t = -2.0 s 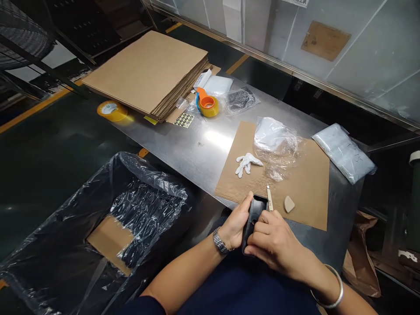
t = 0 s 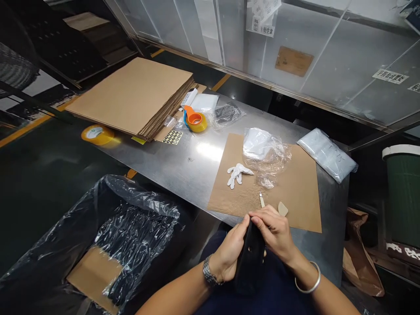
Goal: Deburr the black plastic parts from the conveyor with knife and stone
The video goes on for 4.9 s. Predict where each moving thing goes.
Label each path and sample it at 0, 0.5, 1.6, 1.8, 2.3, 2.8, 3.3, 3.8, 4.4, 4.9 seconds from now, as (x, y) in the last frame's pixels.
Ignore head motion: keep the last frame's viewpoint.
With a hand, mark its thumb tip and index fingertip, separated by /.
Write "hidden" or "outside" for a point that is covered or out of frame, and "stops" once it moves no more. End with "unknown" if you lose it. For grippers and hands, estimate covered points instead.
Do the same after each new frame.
black plastic housing: (250, 256) (251, 250) (233, 222) (229, 210) (245, 196) stops
small clear plastic bag: hidden hidden hidden hidden hidden (263, 148) (254, 168) (248, 188) (248, 192) (242, 190)
left hand: (248, 215)/(264, 237) (245, 214)/(256, 218) (225, 195)/(243, 205) (218, 190)/(235, 197) (246, 187)/(248, 187) (242, 190)/(244, 187) (249, 168)/(254, 169) (243, 186)/(251, 187) (246, 191)/(244, 198) (235, 192)/(241, 191)
right hand: (255, 218)/(247, 217) (260, 222)/(254, 216) (244, 212)/(241, 200) (237, 223)/(237, 210) (254, 191)/(254, 197) (256, 144)/(256, 142) (250, 175)/(247, 176) (264, 182)/(259, 185) (247, 195)/(250, 200) (243, 195)/(241, 196)

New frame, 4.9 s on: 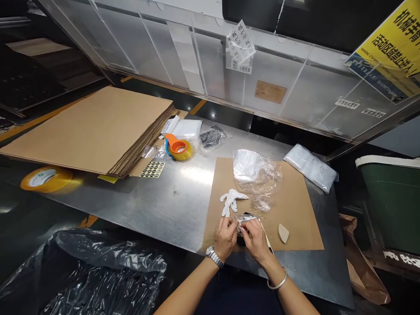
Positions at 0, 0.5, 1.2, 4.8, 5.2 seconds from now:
black plastic housing: (243, 231) (248, 233) (242, 245) hidden hidden
black plastic housing: hidden hidden hidden (402, 228) (272, 256)
beige deburring stone: (283, 233) (283, 233) (283, 233) (283, 233) (276, 245)
small clear plastic bag: (241, 222) (233, 224) (234, 227) hidden hidden
left hand: (234, 226)/(239, 223) (228, 225)/(231, 227) (231, 233)/(235, 230) unknown
right hand: (243, 229)/(241, 230) (251, 239)/(251, 242) (247, 247)/(247, 252) (412, 246)/(413, 229) (286, 238)/(282, 229)

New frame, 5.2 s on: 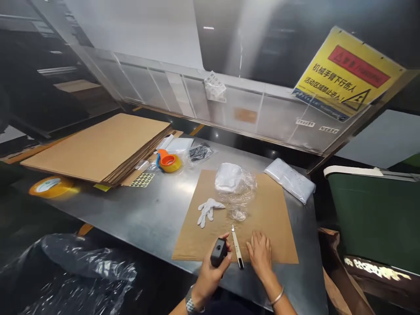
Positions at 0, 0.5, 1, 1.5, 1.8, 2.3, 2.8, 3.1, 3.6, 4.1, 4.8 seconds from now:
black plastic housing: (219, 252) (200, 250) (203, 279) (219, 270) (211, 273) (222, 281) (216, 288) (218, 262) (214, 267) (222, 295) (205, 280)
beige deburring stone: (239, 252) (195, 270) (214, 274) (234, 259) (223, 286) (228, 251) (241, 262) (235, 276) (223, 303) (241, 270) (254, 245)
left hand: (231, 255)/(229, 237) (206, 258)/(216, 236) (216, 278)/(227, 273) (211, 248)/(232, 251) (214, 236)/(232, 236) (216, 240)/(238, 253) (213, 240)/(240, 264) (207, 229)/(229, 231) (208, 232)/(221, 235) (216, 248)/(231, 257) (205, 237)/(226, 245)
right hand: (250, 245)/(249, 237) (202, 273)/(192, 248) (212, 288)/(191, 266) (233, 275)/(229, 249) (226, 299)/(221, 270) (235, 272)/(221, 254) (245, 273)/(231, 257) (219, 306)/(201, 288) outside/(211, 298) (229, 277)/(215, 261) (253, 252)/(250, 241)

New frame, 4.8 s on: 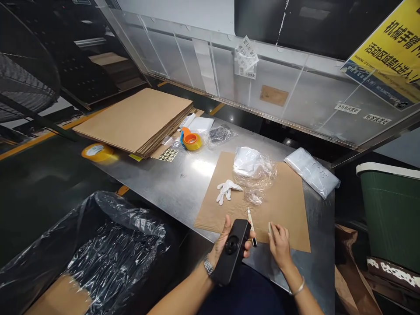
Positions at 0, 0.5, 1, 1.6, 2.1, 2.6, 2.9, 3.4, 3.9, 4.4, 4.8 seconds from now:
black plastic housing: (231, 251) (232, 269) (237, 264) (237, 274) (236, 273) (228, 265) (222, 238) (213, 223) stops
cream utility knife: (251, 227) (251, 227) (251, 227) (251, 227) (251, 227) (251, 227) (246, 214) (226, 247) (209, 242) (210, 247) (213, 250)
left hand: (231, 214)/(251, 225) (233, 225)/(249, 257) (235, 230)/(252, 251) (239, 233)/(255, 272) (236, 230)/(254, 268) (228, 225)/(245, 246) (214, 212)/(231, 218) (198, 202)/(220, 209) (194, 200)/(221, 207) (195, 201)/(219, 207) (195, 202)/(217, 204)
right hand: (271, 235)/(269, 224) (249, 246)/(241, 233) (254, 242)/(248, 237) (256, 253)/(252, 247) (253, 250)/(255, 250) (256, 225)/(253, 231) (246, 216)/(248, 214) (242, 249)/(238, 261) (225, 256)/(227, 281) (225, 260)/(226, 284) (225, 262)/(225, 286)

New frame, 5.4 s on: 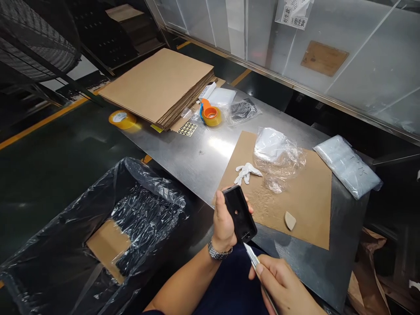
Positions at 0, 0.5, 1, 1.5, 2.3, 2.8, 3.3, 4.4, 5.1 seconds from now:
black plastic housing: (239, 214) (238, 214) (238, 216) (231, 213) (227, 217) (229, 217) (238, 213) (241, 215) (243, 216)
cream utility knife: (260, 272) (262, 272) (261, 271) (264, 258) (255, 261) (256, 259) (265, 251) (281, 257) (283, 256)
left hand: (220, 190)/(242, 194) (218, 190)/(239, 192) (218, 195)/(238, 192) (205, 197)/(227, 189) (194, 208)/(220, 194) (200, 208)/(221, 194) (219, 189)/(239, 193) (224, 186)/(246, 193) (228, 186)/(252, 202)
right hand: (252, 261)/(249, 281) (256, 262)/(252, 281) (255, 262)/(252, 282) (261, 261)/(258, 271) (261, 268)/(257, 251) (267, 271)/(258, 252) (276, 264)/(265, 243) (287, 266)/(272, 240) (289, 267)/(274, 239)

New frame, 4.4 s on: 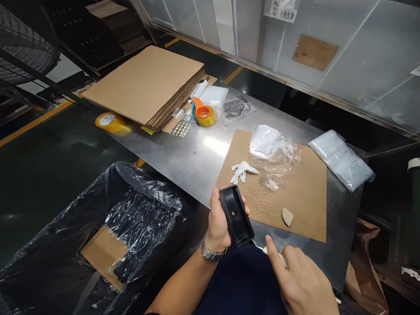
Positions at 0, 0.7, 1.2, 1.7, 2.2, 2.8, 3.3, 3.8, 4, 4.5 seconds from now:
black plastic housing: (236, 215) (239, 216) (240, 217) (241, 218) (241, 217) (240, 214) (247, 230) (252, 239) (252, 240) (257, 255)
cream utility knife: (276, 256) (278, 255) (269, 251) (266, 252) (263, 247) (270, 214) (269, 218) stops
left hand: (218, 187)/(241, 192) (222, 186)/(247, 201) (227, 186)/(249, 203) (229, 187)/(250, 205) (230, 190)/(243, 193) (229, 187)/(247, 197) (244, 196)/(257, 213) (248, 200)/(258, 221) (248, 201)/(258, 219) (255, 212)/(274, 245)
right hand: (284, 263)/(269, 238) (286, 264)/(270, 237) (279, 256)/(273, 241) (277, 254)/(272, 246) (267, 249)/(271, 263) (268, 215)/(268, 221) (253, 236)/(252, 235) (246, 251)/(247, 255) (249, 242)/(248, 246) (257, 237)/(252, 213)

